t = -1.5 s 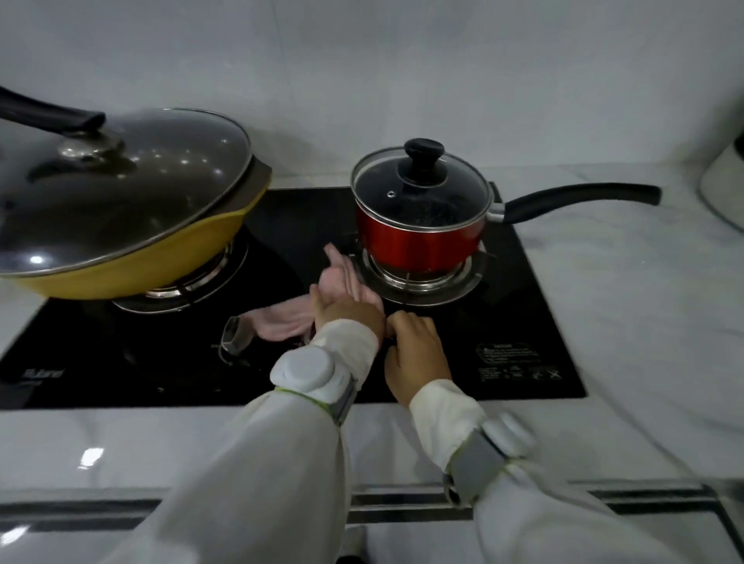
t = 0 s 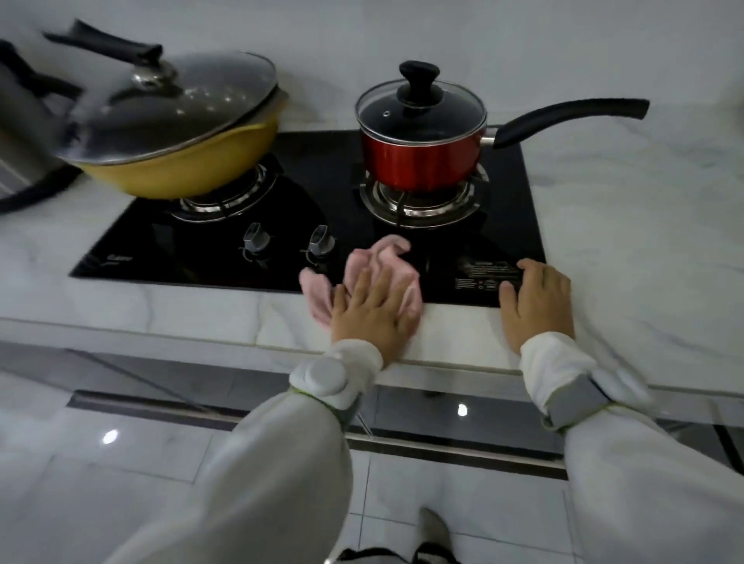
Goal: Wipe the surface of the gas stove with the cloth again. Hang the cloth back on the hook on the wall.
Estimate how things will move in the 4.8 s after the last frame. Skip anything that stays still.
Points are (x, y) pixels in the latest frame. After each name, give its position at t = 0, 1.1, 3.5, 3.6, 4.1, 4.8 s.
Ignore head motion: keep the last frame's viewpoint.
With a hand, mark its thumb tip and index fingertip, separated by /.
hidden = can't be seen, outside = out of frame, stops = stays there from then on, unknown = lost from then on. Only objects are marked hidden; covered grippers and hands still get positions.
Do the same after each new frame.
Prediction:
pink cloth: (365, 279) (544, 256) outside outside outside outside
left hand: (409, 306)/(405, 270) (642, 291)/(610, 243) outside outside outside unknown
right hand: (506, 283)/(518, 272) (670, 245)/(653, 241) outside outside outside unknown

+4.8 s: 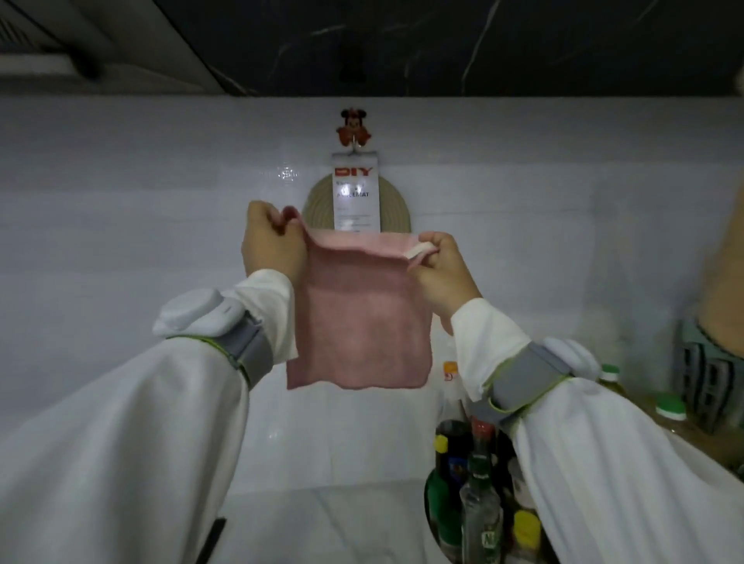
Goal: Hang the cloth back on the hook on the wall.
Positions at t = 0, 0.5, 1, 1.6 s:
pink cloth: (360, 308) (360, 206) (376, 199) (369, 211)
left hand: (293, 220)/(284, 225) (345, 181)/(333, 149) (367, 148)/(353, 137) (360, 184)/(327, 172)
right hand: (409, 268)/(414, 240) (377, 179)/(378, 136) (380, 190)/(406, 144) (375, 222)/(386, 202)

